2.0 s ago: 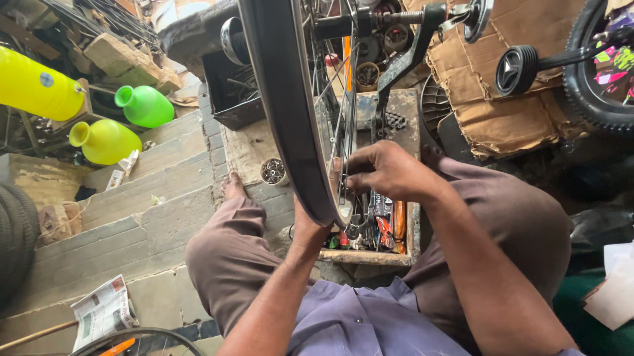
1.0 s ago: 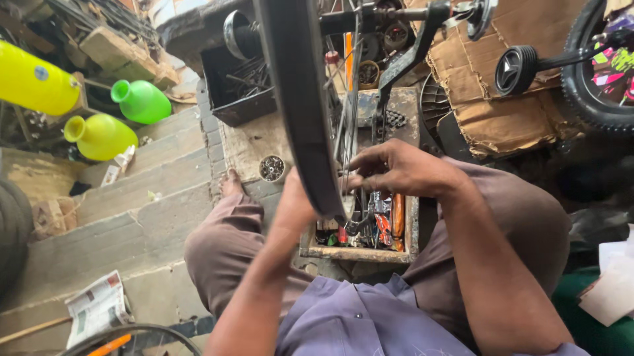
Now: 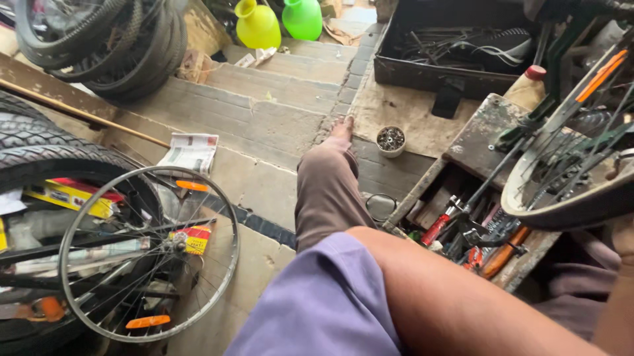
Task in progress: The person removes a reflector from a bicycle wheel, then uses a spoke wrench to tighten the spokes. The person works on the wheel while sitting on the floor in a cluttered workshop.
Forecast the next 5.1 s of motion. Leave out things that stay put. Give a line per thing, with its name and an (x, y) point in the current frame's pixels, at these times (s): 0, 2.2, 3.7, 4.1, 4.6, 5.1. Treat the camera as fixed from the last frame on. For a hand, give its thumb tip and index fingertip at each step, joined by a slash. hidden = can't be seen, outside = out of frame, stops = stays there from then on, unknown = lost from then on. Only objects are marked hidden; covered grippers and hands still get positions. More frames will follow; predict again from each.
bicycle wheel with black rim: (580, 153) outside (530, 93) (527, 93) stops
round metal spoke wrench: hidden (577, 149) (524, 155) stops
left hand: (461, 119)/(454, 102) outside (496, 188)/(491, 181) (491, 196)/(498, 187) (491, 198)/(497, 191) (491, 198)/(502, 191)
right hand: (557, 156)/(555, 150) (575, 147)/(584, 126) (535, 152)/(534, 142) stops

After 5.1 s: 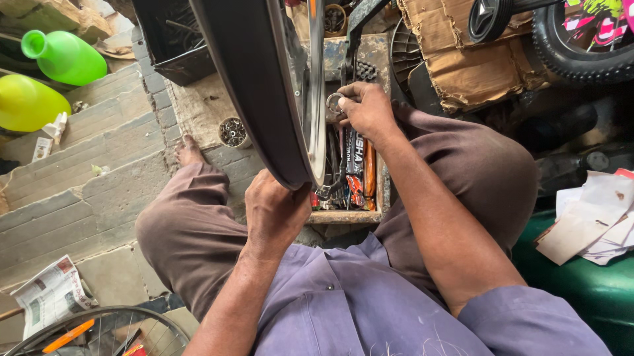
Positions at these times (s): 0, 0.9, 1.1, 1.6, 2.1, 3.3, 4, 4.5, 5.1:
bicycle wheel with black rim: (266, 84) (264, 86) (265, 87) (267, 89) (263, 85) (223, 85) (203, 79) (252, 49) (239, 59)
round metal spoke wrench: (336, 106) (337, 105) (336, 106) (336, 104) (336, 104) (333, 115) (319, 113) (342, 93) (329, 79)
left hand: (308, 180)/(309, 171) (309, 177)/(310, 157) (309, 177)/(311, 159) (312, 175)/(308, 159) (309, 180)/(311, 172) (271, 75)/(272, 67) (291, 103)/(304, 90) (341, 128)/(327, 122) (327, 155)/(306, 140)
right hand: (340, 100)/(336, 92) (339, 100)/(336, 93) (339, 101)/(336, 92) (340, 102)/(336, 94) (340, 101)/(336, 93) (333, 111)/(331, 102) (322, 130)/(315, 122) (330, 93)/(336, 76) (321, 90)/(323, 69)

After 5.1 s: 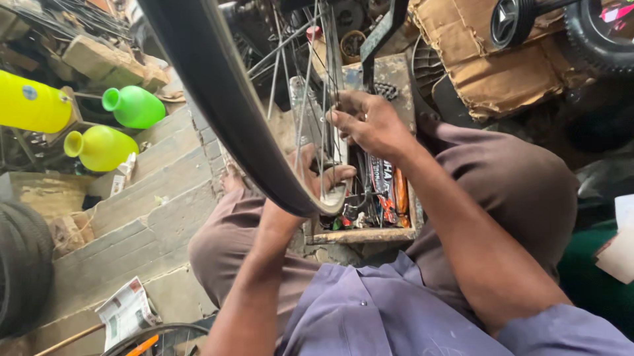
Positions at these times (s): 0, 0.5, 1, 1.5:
bicycle wheel with black rim: (253, 99) (238, 101) (255, 72) (285, 71)
round metal spoke wrench: (336, 107) (331, 108) (330, 116) (329, 125)
left hand: (337, 178)/(317, 165) (307, 159)/(312, 143) (320, 170)/(319, 146) (339, 166)/(332, 159)
right hand: (328, 119)/(331, 98) (328, 122)/(329, 108) (329, 126)/(330, 111) (326, 130)/(324, 123)

